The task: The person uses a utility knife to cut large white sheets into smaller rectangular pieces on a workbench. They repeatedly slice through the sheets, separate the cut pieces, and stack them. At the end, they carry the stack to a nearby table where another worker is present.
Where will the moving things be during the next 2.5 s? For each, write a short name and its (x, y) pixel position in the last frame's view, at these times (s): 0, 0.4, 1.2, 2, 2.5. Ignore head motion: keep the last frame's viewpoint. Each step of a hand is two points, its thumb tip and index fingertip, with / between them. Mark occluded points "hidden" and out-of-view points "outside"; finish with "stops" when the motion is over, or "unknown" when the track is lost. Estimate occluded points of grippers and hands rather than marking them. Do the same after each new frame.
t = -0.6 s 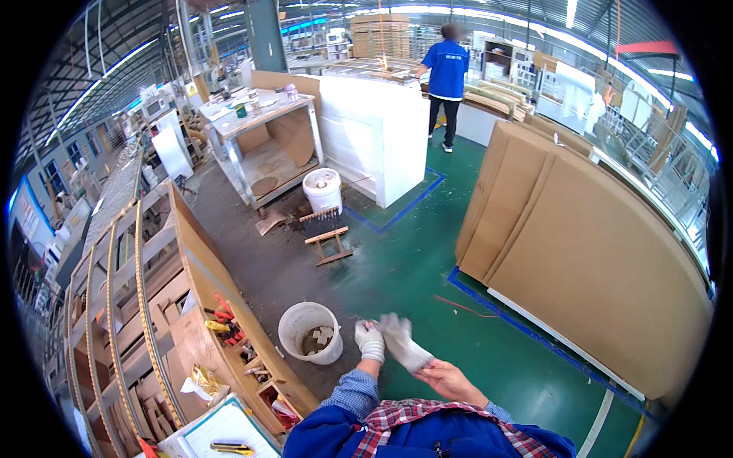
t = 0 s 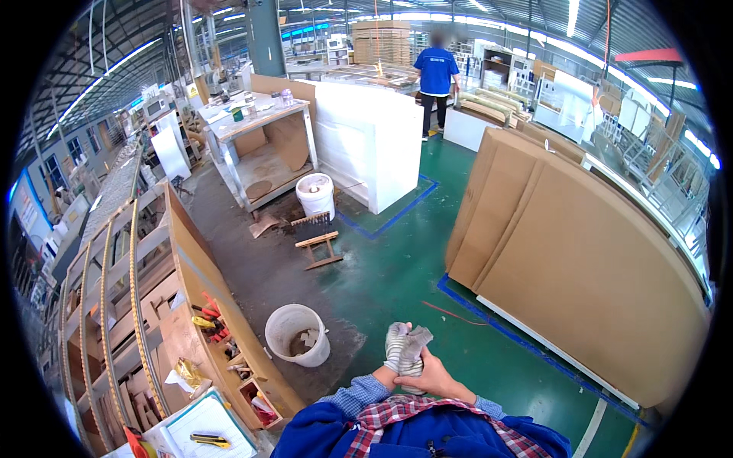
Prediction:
grey-white work gloves: (413, 350) (414, 354) (422, 359) (454, 367) (393, 365)
left hand: (407, 326)/(405, 327) (424, 347)/(426, 345) (435, 375)/(432, 361) (441, 375)/(432, 358) (391, 380)/(381, 369)
right hand: (395, 383)/(408, 345) (402, 378)/(413, 355) (428, 358)/(430, 358) (455, 359)/(449, 355) (395, 371)/(390, 366)

